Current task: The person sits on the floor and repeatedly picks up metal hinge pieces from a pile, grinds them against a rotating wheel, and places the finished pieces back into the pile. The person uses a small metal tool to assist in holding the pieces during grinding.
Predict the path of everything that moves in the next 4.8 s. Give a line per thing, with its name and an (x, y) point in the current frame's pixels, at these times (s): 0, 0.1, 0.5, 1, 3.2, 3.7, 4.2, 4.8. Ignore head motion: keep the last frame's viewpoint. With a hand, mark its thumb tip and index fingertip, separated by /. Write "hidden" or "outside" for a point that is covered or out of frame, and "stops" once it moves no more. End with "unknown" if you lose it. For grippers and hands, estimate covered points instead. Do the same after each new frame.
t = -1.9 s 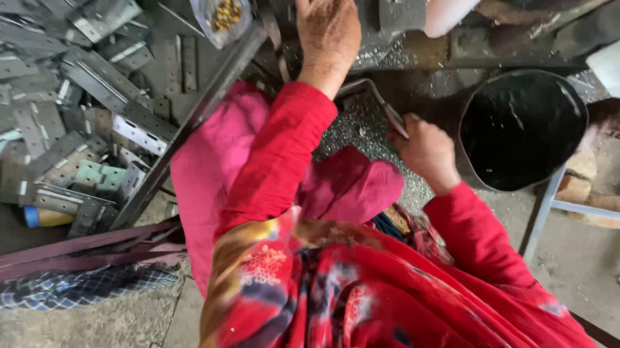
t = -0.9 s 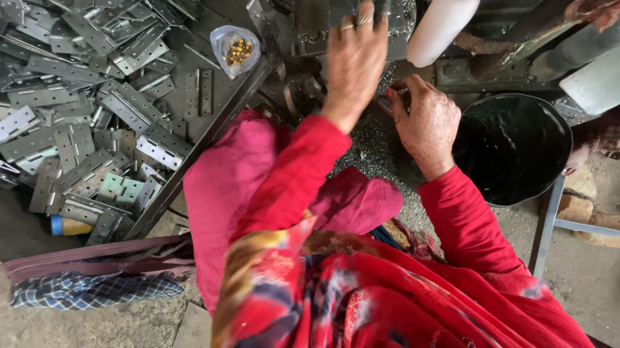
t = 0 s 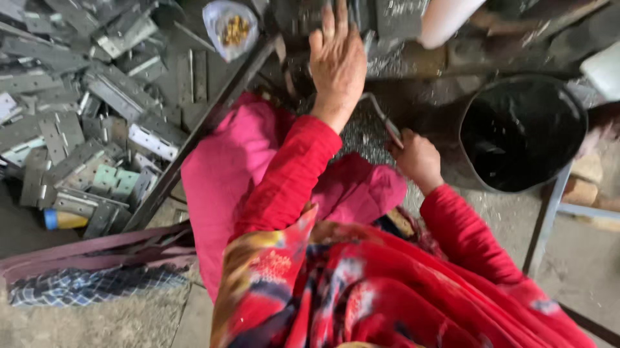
bent metal lever handle: (385, 121) (380, 117) (381, 123) (380, 125) (385, 98) (380, 96) (386, 100) (382, 114)
grey steel hinge: hidden hidden hidden hidden hidden (357, 47) (359, 40) (349, 30)
left hand: (358, 44)/(343, 28) (357, 36)/(344, 31) (346, 33)/(340, 21) (344, 34)/(338, 18) (344, 68)/(344, 63) (353, 83)/(353, 68) (352, 70)/(346, 62) (350, 54)/(341, 41)
right hand: (382, 149)/(397, 141) (386, 141)/(404, 133) (382, 145)/(401, 140) (384, 147)/(401, 140) (403, 97)/(417, 97) (393, 99)/(412, 91) (388, 107)/(407, 90) (390, 133)/(410, 130)

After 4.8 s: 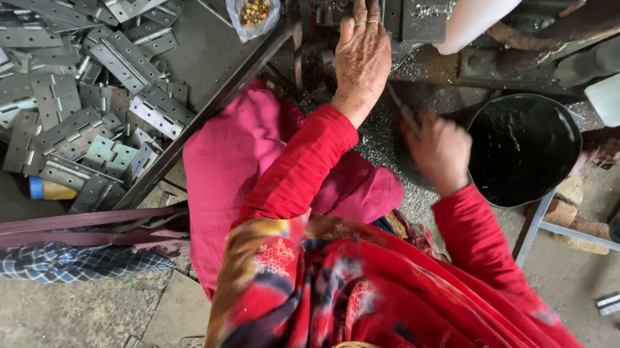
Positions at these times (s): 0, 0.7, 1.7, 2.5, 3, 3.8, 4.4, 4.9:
bent metal lever handle: (401, 106) (399, 117) (395, 106) (404, 97) (410, 91) (401, 112) (405, 104) (404, 91)
grey steel hinge: (380, 15) (381, 5) hidden hidden outside outside outside (311, 57)
left hand: (378, 40)/(369, 27) (380, 25)/(375, 9) (383, 15)/(371, 11) (387, 36)/(386, 8) (394, 18)/outside (389, 17)/(377, 6) outside (312, 60)/(308, 58)
right hand: (407, 126)/(427, 127) (395, 146)/(413, 141) (396, 128)/(410, 119) (419, 82)/(437, 88) (413, 104)/(436, 99) (404, 132)/(422, 131) (405, 127)/(424, 127) (411, 108)/(429, 101)

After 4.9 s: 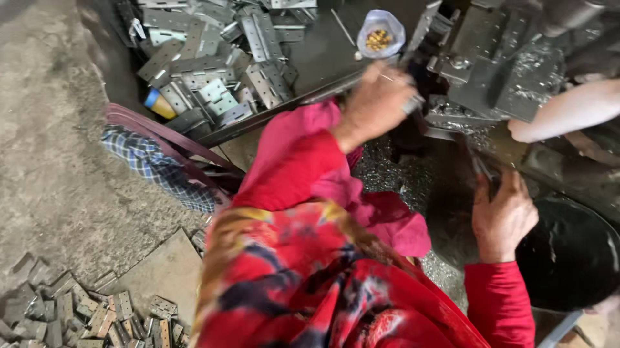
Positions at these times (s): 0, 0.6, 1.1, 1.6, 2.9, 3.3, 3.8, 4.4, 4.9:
bent metal lever handle: (477, 162) (483, 148) (485, 148) (482, 150) (476, 163) (469, 166) (464, 173) (462, 176) (477, 157)
grey steel hinge: hidden hidden (317, 56) (320, 77) (491, 68) (493, 65) (504, 53) (510, 41) (472, 116)
left hand: (410, 104)/(407, 101) (275, 34)/(271, 22) (323, 71)/(311, 44) (314, 74)/(316, 76) (483, 98)/(474, 82) (484, 95)/(481, 78) (511, 92)/(488, 60) (524, 76)/(507, 34) (459, 131)/(468, 126)
right hand: (477, 179)/(496, 181) (503, 152)/(515, 165) (501, 153)/(514, 157) (498, 158)/(509, 167) (470, 188)/(493, 187) (460, 191)/(478, 200) (462, 189)/(477, 197) (446, 198)/(459, 202) (479, 167)/(496, 167)

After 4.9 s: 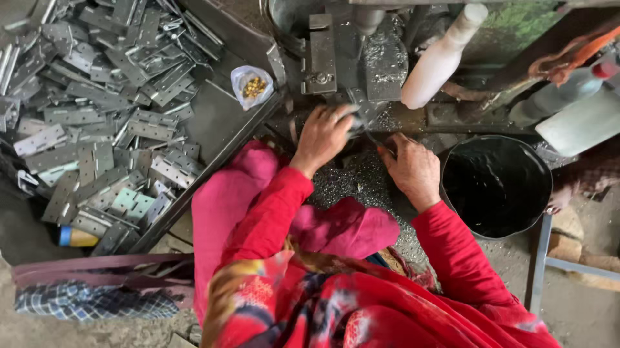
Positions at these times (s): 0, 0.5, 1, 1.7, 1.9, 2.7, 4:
bent metal lever handle: (376, 141) (375, 141) (378, 155) (378, 165) (379, 165) (376, 164) (382, 137)
grey steel hinge: (355, 111) (354, 88) (352, 67) (351, 69) (350, 61) (344, 115) hidden
left hand: (352, 127)/(356, 120) (359, 104)/(348, 95) (353, 92)/(347, 83) (352, 95)/(348, 88) (356, 86)/(346, 81) (363, 134)/(345, 99) (287, 94)/(306, 76)
right hand: (381, 149)/(395, 142) (379, 150)/(392, 143) (381, 173)/(396, 167) (377, 181)/(394, 178) (381, 177)/(399, 177) (378, 176)/(396, 163) (392, 136)/(408, 137)

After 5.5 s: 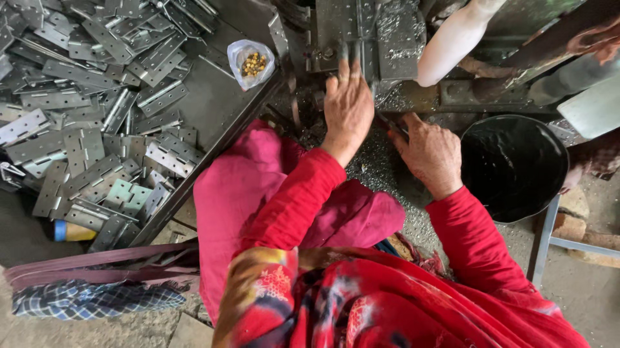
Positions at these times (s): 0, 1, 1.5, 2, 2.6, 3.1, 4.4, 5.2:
bent metal lever handle: (386, 122) (389, 137) (389, 139) (386, 132) (387, 129) (389, 129) (387, 136) (384, 134)
grey steel hinge: (360, 64) (354, 49) (356, 40) (355, 71) (358, 65) (359, 69) (360, 61) (356, 51)
left hand: (369, 82)/(354, 70) (359, 68)/(352, 57) (356, 61)/(351, 38) (361, 112)/(350, 84) (372, 77)/(355, 67) (369, 92)/(351, 61) (371, 93)/(351, 59) (369, 72)/(350, 56)
right hand: (390, 133)/(407, 123) (394, 159)/(414, 153) (389, 165)/(405, 160) (395, 124)/(422, 105) (397, 127)/(422, 105) (384, 144)/(407, 127) (382, 153)/(400, 139) (382, 153)/(403, 141)

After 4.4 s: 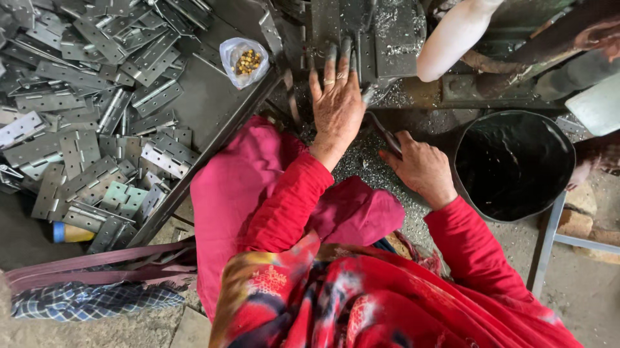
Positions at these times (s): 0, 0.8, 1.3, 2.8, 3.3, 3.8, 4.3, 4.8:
grey steel hinge: (357, 58) (354, 48) (353, 46) (344, 25) (346, 8) (345, 13) (342, 74) (351, 79)
left hand: (369, 90)/(348, 56) (367, 69)/(348, 53) (357, 71)/(344, 58) (363, 58)/(340, 33) (378, 32)/outside (375, 49)/(343, 28) (318, 126)/(345, 86) (332, 140)/(349, 98)
right hand: (379, 153)/(399, 137) (380, 152)/(401, 139) (380, 148)/(401, 139) (378, 157)/(395, 152) (378, 151)/(396, 146) (380, 164)/(398, 160) (390, 140)/(408, 130) (384, 143)/(391, 132)

